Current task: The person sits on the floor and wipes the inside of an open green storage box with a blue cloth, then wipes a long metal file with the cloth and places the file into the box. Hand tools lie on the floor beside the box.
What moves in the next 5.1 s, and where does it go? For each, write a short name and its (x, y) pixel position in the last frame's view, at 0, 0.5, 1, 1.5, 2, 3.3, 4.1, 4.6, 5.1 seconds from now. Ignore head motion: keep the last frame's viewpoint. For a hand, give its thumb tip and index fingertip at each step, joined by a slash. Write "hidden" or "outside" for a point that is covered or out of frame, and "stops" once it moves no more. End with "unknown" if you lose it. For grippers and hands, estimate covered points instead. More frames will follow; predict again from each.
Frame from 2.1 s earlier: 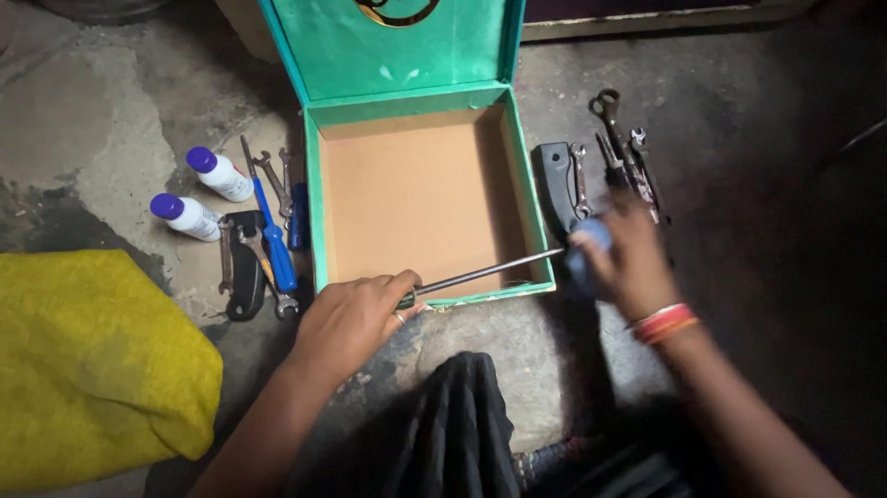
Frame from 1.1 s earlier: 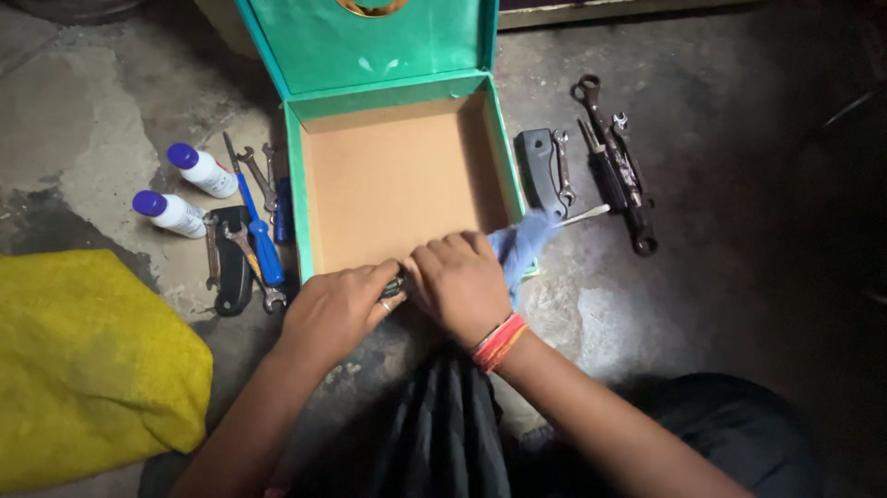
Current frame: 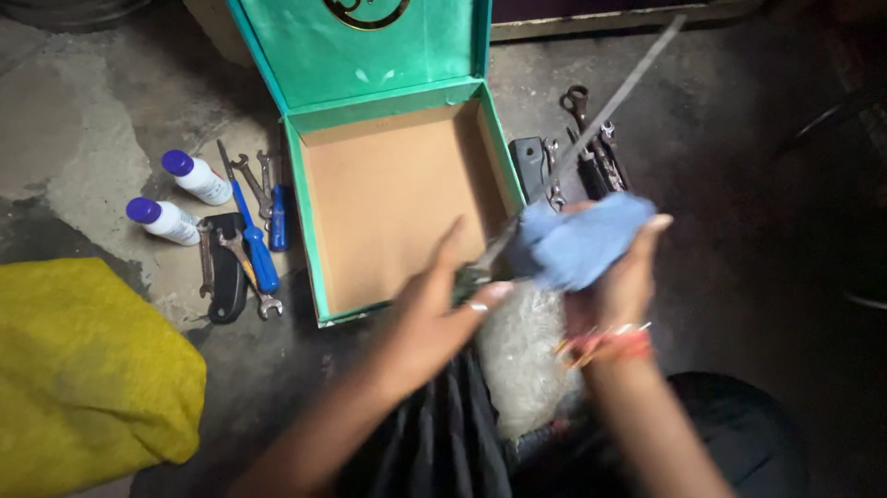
long screwdriver with dark green handle: (557, 173) (595, 270) (606, 272) (583, 266) (573, 264) (495, 280) (530, 294) (557, 235) (582, 258)
blue cloth: (582, 242) (602, 235) (639, 197) (645, 192) (649, 194) (604, 238) (620, 217) (597, 241) (608, 203)
left hand: (499, 290)/(462, 208) (576, 318)/(546, 222) (584, 320)/(560, 322) (562, 300)/(559, 302) (543, 301)/(543, 273) (418, 301)/(423, 296) (515, 327)/(485, 342) (535, 283)/(518, 313) (571, 294)/(531, 296)
right hand: (669, 210)/(600, 201) (658, 198)/(626, 204) (708, 164)/(687, 165) (715, 168)/(697, 165) (716, 164)/(701, 163) (656, 211)/(641, 208) (701, 203)/(656, 189) (652, 213)/(586, 210) (651, 175)/(625, 179)

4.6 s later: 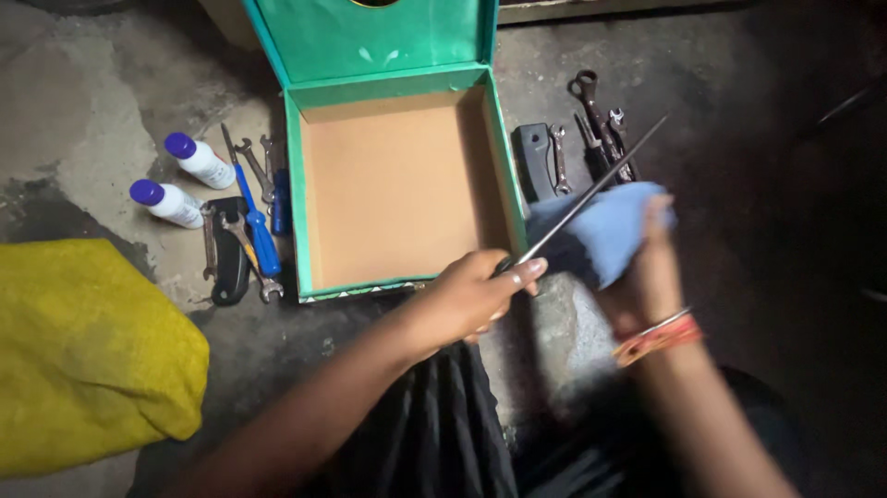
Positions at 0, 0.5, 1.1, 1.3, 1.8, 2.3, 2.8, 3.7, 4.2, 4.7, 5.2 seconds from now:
long screwdriver with dark green handle: (561, 224) (587, 247) (572, 278) (508, 221) (436, 127) (349, 161) (333, 147) (292, 139) (295, 144) (306, 143) (415, 144)
blue cloth: (603, 231) (617, 193) (718, 181) (645, 210) (455, 214) (417, 299) (416, 307) (418, 311) (424, 314) (444, 319) (474, 267)
left hand: (538, 272)/(521, 302) (574, 284)/(534, 286) (509, 309)/(502, 342) (474, 226)/(508, 274) (407, 214)/(425, 186) (354, 162)/(382, 171) (338, 143)/(365, 163) (297, 126)/(334, 142) (272, 121)/(311, 132) (275, 112)/(312, 128) (429, 160)/(449, 159)
right hand: (660, 203)/(593, 199) (662, 165)/(635, 168) (779, 167)/(735, 154) (719, 181)/(650, 174) (430, 232)/(449, 161) (412, 218)/(383, 231) (395, 246)/(378, 224) (403, 311)/(377, 271) (418, 300)/(384, 282) (471, 293)/(451, 288) (455, 225)/(441, 221)

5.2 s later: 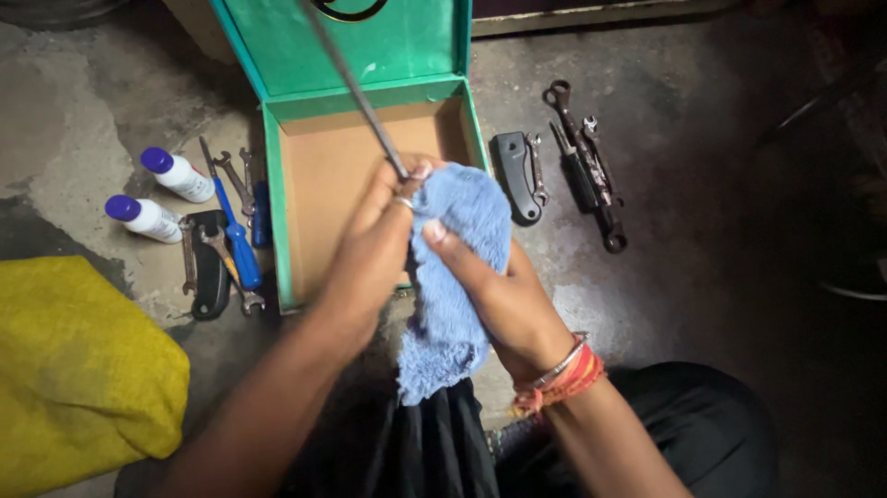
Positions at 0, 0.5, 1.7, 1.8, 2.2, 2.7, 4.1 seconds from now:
long screwdriver with dark green handle: (394, 155) (393, 160) (351, 137) (356, 138) (477, 154) (464, 239) (354, 119)
blue cloth: (455, 274) (444, 278) (467, 315) (495, 267) (447, 225) (514, 161) (538, 213)
left hand: (407, 170)/(427, 168) (409, 190)/(435, 180) (346, 149)/(390, 149) (346, 160)/(398, 156) (478, 213)/(417, 148) (477, 262)/(441, 187) (397, 190)/(405, 185)
right hand: (434, 233)/(421, 229) (449, 276)/(416, 260) (492, 324)/(501, 269) (500, 294)/(498, 252) (461, 240)/(447, 218) (513, 146)/(498, 149) (517, 226)/(541, 175)

